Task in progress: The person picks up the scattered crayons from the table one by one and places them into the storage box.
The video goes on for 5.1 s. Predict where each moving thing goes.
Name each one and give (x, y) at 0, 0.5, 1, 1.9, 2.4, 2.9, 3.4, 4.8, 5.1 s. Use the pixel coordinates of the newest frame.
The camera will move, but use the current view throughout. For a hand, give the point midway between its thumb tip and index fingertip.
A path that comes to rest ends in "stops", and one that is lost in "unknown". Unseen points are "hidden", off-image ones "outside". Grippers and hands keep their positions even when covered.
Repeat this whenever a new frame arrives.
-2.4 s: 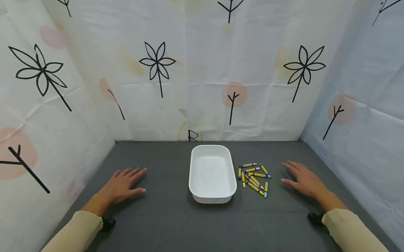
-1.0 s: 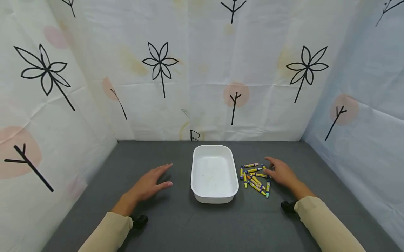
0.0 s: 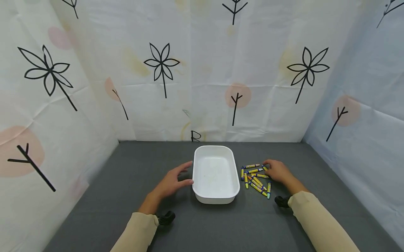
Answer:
gray crayon with yellow wrapper: (266, 169) (260, 161) (253, 154) (232, 146) (223, 146) (214, 150) (212, 156) (211, 159) (211, 159)
right hand: (264, 169) (259, 160) (252, 152) (230, 144) (222, 145) (214, 151) (211, 157) (235, 155) (242, 159)

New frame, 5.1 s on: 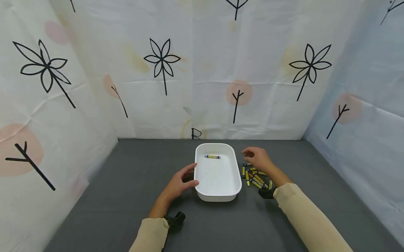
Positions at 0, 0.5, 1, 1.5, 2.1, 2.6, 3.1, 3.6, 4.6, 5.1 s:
peach crayon with yellow wrapper: (252, 164) (252, 164) (251, 164) (251, 165) (247, 156) (236, 148) (224, 149) (217, 151) (214, 164) (214, 164)
right hand: (243, 157) (249, 161) (248, 163) (250, 165) (245, 155) (234, 146) (221, 146) (215, 150) (212, 152) (219, 148)

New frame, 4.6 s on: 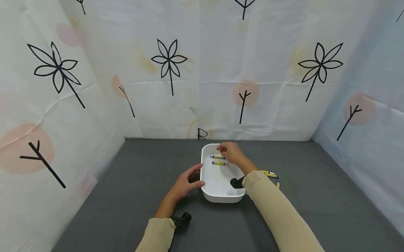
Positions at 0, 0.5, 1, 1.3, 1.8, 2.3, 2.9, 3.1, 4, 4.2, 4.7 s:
pale-tipped crayon with yellow wrapper: hidden hidden hidden hidden (261, 171) (261, 171) (263, 171) (263, 171) (265, 167) (263, 162) (252, 155)
right hand: (218, 152) (225, 149) (237, 150) (245, 154) (254, 164) (260, 171) (262, 173) (263, 174) (262, 164) (260, 159) (248, 151)

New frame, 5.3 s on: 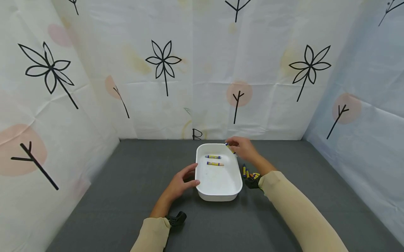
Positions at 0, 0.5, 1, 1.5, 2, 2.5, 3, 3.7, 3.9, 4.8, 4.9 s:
pale-tipped crayon with yellow wrapper: (230, 149) (221, 150) (218, 152) (217, 159) stops
right hand: (227, 145) (218, 147) (215, 150) (215, 152) (219, 148) (233, 150) (246, 160) (259, 170) stops

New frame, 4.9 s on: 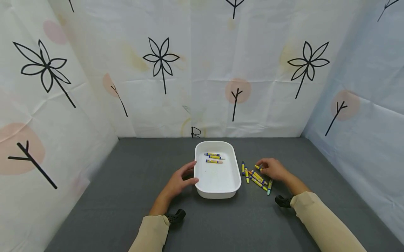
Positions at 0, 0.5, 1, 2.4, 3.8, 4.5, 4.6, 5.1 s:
yellow crayon with yellow wrapper: (259, 169) (256, 159) (246, 152) (216, 150) (218, 158) stops
right hand: (258, 170) (255, 158) (244, 150) (214, 150) (229, 150) (248, 161) (250, 164) (257, 175)

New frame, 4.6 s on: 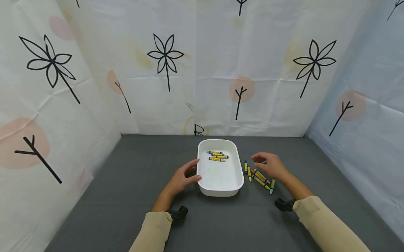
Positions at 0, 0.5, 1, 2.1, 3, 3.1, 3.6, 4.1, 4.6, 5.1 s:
mint crayon with yellow wrapper: (272, 186) (272, 186) (272, 186) (270, 192) (266, 165) (265, 164) (254, 156) (241, 149) (229, 146) (219, 151)
right hand: (253, 162) (260, 174) (267, 182) (270, 190) (264, 165) (263, 163) (252, 155) (239, 148) (226, 147) (217, 152)

